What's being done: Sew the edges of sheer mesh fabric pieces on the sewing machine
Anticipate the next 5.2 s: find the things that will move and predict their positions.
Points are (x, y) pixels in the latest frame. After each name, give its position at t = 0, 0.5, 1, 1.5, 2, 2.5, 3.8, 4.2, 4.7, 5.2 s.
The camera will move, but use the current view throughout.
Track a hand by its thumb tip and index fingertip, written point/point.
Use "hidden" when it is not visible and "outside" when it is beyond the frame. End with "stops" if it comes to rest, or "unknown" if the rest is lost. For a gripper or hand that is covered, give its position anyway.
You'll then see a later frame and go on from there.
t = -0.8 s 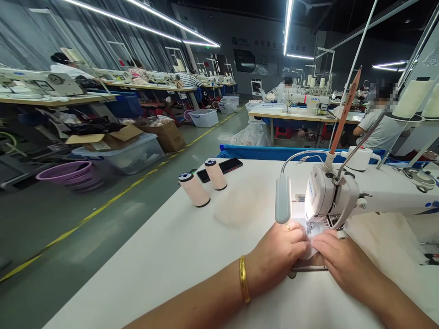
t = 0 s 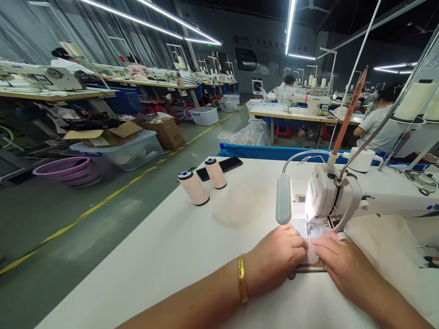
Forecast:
sheer pale mesh fabric piece: (309, 249) (310, 248) (308, 241) (307, 234) (306, 249) (310, 259) (312, 255) (311, 251) (312, 244) (315, 237)
left hand: (295, 256)/(297, 267) (299, 253)/(305, 261) (302, 243)/(304, 251) (305, 241)/(302, 240) (311, 272)/(297, 266) (308, 254)/(307, 263) (303, 259)/(308, 270) (301, 250)/(307, 259) (311, 252)/(304, 261) (311, 249)/(310, 241)
right hand: (331, 253)/(315, 259) (329, 253)/(313, 256) (330, 249)/(312, 246) (330, 246)/(310, 238) (319, 254)/(308, 258) (325, 256)/(313, 262) (330, 252)/(317, 260) (324, 258)/(314, 260) (317, 265)/(321, 264) (322, 240)/(320, 251)

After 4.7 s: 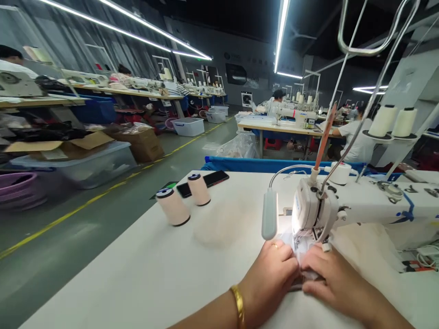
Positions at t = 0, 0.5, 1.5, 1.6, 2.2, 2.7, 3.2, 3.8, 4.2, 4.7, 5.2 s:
sheer pale mesh fabric piece: (301, 258) (303, 250) (298, 264) (299, 262) (297, 249) (295, 244) (274, 273) (280, 300) (287, 285) (293, 285) (295, 283)
left hand: (299, 266)/(293, 278) (299, 263)/(299, 255) (293, 273)/(297, 284) (292, 269)/(297, 278) (291, 259)/(296, 265) (289, 253)/(291, 248) (279, 239)/(279, 251) (271, 272)/(270, 273) (296, 270)/(286, 264) (300, 271)/(295, 281) (297, 277)/(307, 270)
right hand: (306, 280)/(310, 279) (310, 253)/(308, 265) (311, 271)/(307, 283) (311, 268)/(304, 277) (314, 260)/(303, 263) (313, 255)/(300, 249) (295, 276)/(282, 273) (304, 293)/(300, 302) (297, 276)/(306, 286) (300, 265)/(301, 274) (303, 267)/(306, 278)

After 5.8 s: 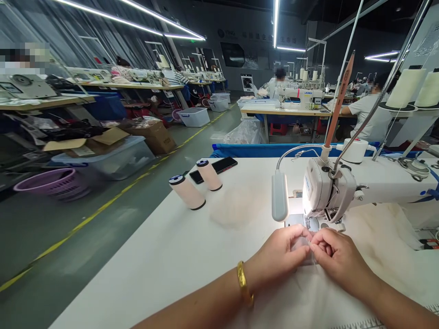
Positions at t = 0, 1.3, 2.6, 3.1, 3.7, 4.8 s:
sheer pale mesh fabric piece: (307, 259) (310, 257) (308, 237) (308, 236) (308, 243) (306, 233)
left hand: (306, 252)/(314, 248) (304, 236)/(309, 242) (292, 244)/(298, 249) (306, 237)/(303, 250) (299, 246)/(306, 252) (301, 235)/(305, 242)
right hand: (315, 246)/(318, 257) (322, 237)/(319, 249) (319, 239)/(312, 245) (319, 235)/(317, 246) (322, 246)/(323, 260) (323, 238)/(310, 242)

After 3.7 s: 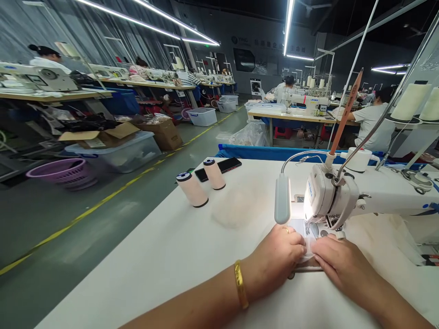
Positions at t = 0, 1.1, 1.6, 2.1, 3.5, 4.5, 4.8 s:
sheer pale mesh fabric piece: (307, 249) (306, 239) (305, 236) (295, 253) (310, 246) (310, 243) (310, 240)
left hand: (298, 252)/(305, 259) (301, 241)/(304, 248) (300, 236)/(302, 245) (299, 232)/(295, 231) (307, 264)/(310, 258) (306, 260)/(309, 256) (306, 255)/(308, 254)
right hand: (321, 253)/(322, 268) (322, 245)/(309, 248) (321, 243)/(308, 239) (319, 251)/(309, 255) (329, 249)/(313, 250) (328, 247)/(311, 246) (326, 244)/(311, 238)

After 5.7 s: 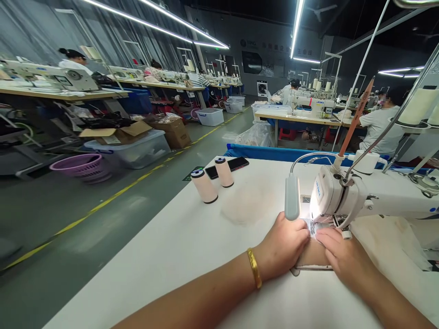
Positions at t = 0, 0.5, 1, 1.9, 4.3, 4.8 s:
sheer pale mesh fabric piece: (311, 230) (306, 230) (280, 241) (242, 217) (246, 206) (246, 206)
sheer pale mesh fabric piece: hidden hidden hidden hidden (361, 264) (319, 278)
left hand: (304, 237)/(307, 244) (309, 210)/(305, 211) (280, 210)/(278, 210) (228, 193)/(236, 198) unknown
right hand: (331, 245)/(314, 240) (330, 242)/(313, 229) (314, 265)/(295, 264) (252, 202)/(264, 210) (350, 301)/(338, 298) (341, 285)/(329, 275)

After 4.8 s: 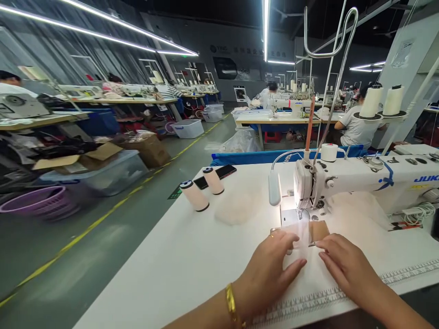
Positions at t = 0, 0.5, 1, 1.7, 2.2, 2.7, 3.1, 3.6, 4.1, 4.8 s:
left hand: (299, 259)/(300, 246) (285, 240)/(279, 244) (300, 237)/(294, 240) (299, 232)/(292, 241) (302, 234)/(296, 238) (302, 237)/(299, 239) (303, 236)/(293, 237) (302, 235)/(295, 241) (296, 230)/(297, 239) (296, 231)/(298, 237)
right hand: (323, 253)/(312, 247) (315, 250)/(316, 261) (312, 253)/(306, 233) (301, 233)/(305, 238) (304, 232)/(307, 240) (304, 231)/(306, 240) (304, 232)/(306, 240) (304, 231)/(307, 240) (306, 224)/(307, 230) (313, 224)/(304, 227)

